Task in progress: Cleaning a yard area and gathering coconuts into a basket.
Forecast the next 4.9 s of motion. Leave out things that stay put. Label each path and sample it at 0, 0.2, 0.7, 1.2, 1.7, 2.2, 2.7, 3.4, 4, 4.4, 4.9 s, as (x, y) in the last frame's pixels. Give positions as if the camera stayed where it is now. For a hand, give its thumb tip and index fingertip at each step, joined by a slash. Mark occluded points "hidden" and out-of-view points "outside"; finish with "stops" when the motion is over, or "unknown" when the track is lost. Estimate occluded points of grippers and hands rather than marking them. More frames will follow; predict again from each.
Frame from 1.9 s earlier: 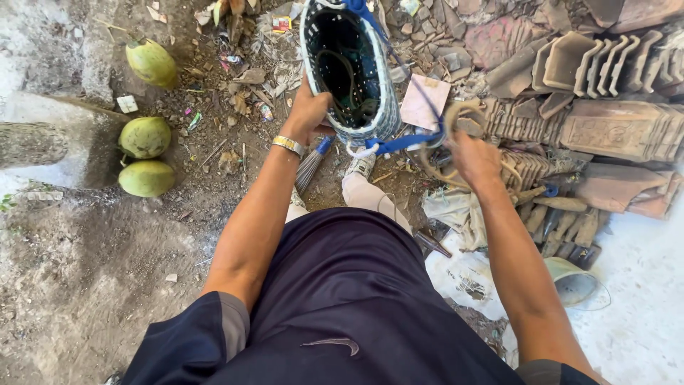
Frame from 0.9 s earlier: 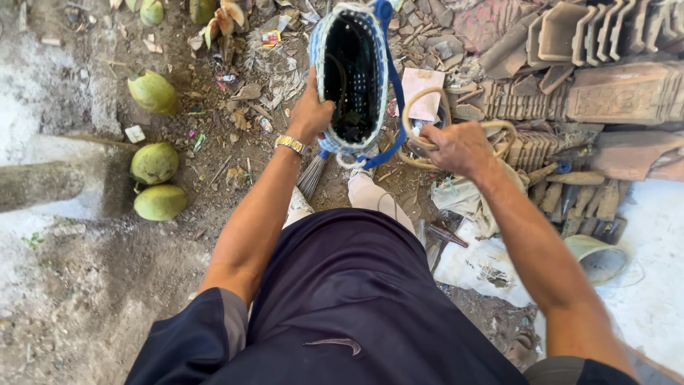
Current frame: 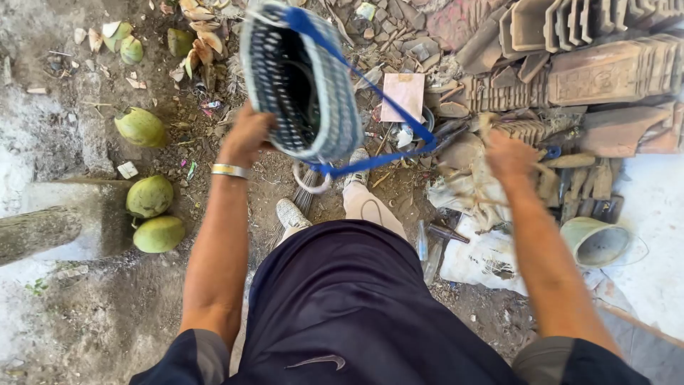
blue and white woven basket: (301, 83) (283, 85) (309, 88) (327, 92) (317, 76) (279, 88) (295, 71) (312, 81) (294, 78) (310, 94) (318, 89)
beige cable: (494, 166) (524, 182) (450, 128) (402, 152) (392, 154) (521, 42) (315, 56) (299, 91) (275, 81) (311, 90) (317, 99)
left hand: (278, 118)/(281, 98) (265, 116)/(247, 73) (291, 123)/(286, 95) (290, 130)/(294, 118) (282, 111)/(288, 96) (271, 120)/(241, 87) (308, 118)/(267, 91) (281, 105)/(306, 108) (311, 120)/(265, 103) (306, 139)/(266, 103) (311, 136)/(270, 94)
right hand: (495, 139)/(493, 146) (548, 139)/(552, 158) (430, 130)/(435, 151) (388, 134)/(391, 112) (420, 103)/(413, 100) outside (297, 97)/(285, 103) (281, 150)/(272, 130) (298, 131)/(300, 95) (333, 70)/(335, 85) (347, 48)/(353, 21)

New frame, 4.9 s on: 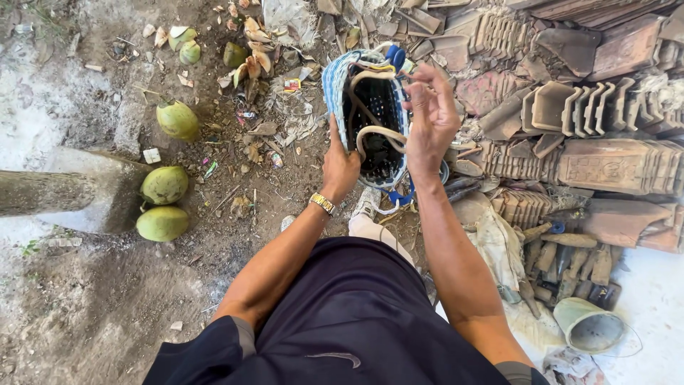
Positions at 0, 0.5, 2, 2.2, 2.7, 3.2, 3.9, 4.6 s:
blue and white woven basket: (368, 118) (368, 118) (350, 123) (358, 120) (383, 140) (353, 184) (387, 283) (482, 300)
beige cable: (376, 123) (374, 122) (355, 122) (366, 116) (374, 122) (362, 178) (402, 298) (514, 336)
left hand: (350, 157)/(325, 112) (352, 155)/(326, 112) (342, 161)/(317, 120) (342, 157)/(324, 110) (354, 171)/(343, 135) (316, 194)/(322, 151) (358, 297)/(357, 257) (425, 271)/(426, 244)
right hand: (415, 86)/(424, 67) (415, 87)/(409, 80) (366, 117)/(374, 100) (382, 93)/(384, 99) (357, 97)/(370, 78) (347, 201)/(371, 193) (369, 291)/(367, 289) (462, 305)/(456, 303)

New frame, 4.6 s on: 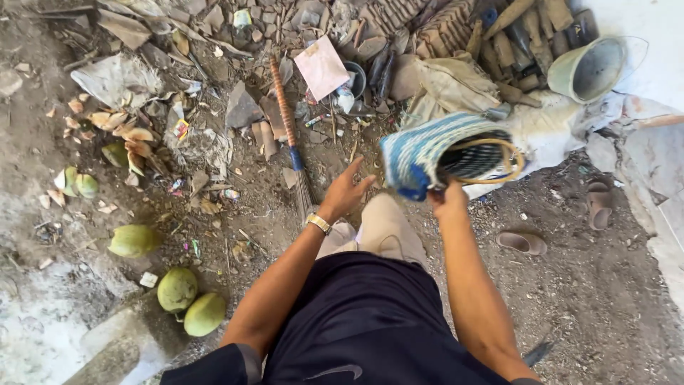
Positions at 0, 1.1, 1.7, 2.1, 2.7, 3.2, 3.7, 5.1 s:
blue and white woven basket: (447, 155) hidden outside hidden hidden hidden hidden hidden
beige cable: (489, 160) hidden outside hidden hidden hidden hidden hidden
left hand: (374, 182)/(360, 158) (372, 22)/(358, 28) (336, 74)/(327, 65) (314, 139)/(314, 136) (288, 165)/(291, 165) (256, 136)/(257, 134) (160, 144)/(169, 139) (42, 174)/(48, 193)

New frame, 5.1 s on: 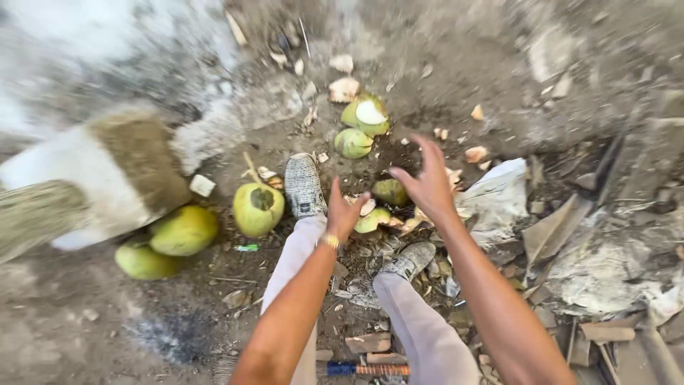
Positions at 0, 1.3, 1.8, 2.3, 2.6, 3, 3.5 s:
green coconut shell with white cut: (367, 114) (429, 152) (441, 225) (444, 219) (443, 224) (407, 257) (18, 286)
small green coconut shell: (353, 142) hidden (422, 194) (434, 213) (439, 219) (405, 285) hidden
pale orange coconut husk: (436, 203) (436, 203) (436, 203) (451, 182) (459, 192) (434, 222) hidden
left hand: (370, 195)/(339, 172) (386, 175)/(386, 161) (430, 185)/(417, 178) (451, 203)/(429, 187) (459, 224)/(433, 196) (441, 315)/(411, 240) unknown
right hand: (391, 173)/(416, 137) (420, 160)/(428, 141) (452, 216)/(465, 205) (443, 216)/(456, 199) (443, 221)/(445, 212) (419, 275)/(434, 254) unknown

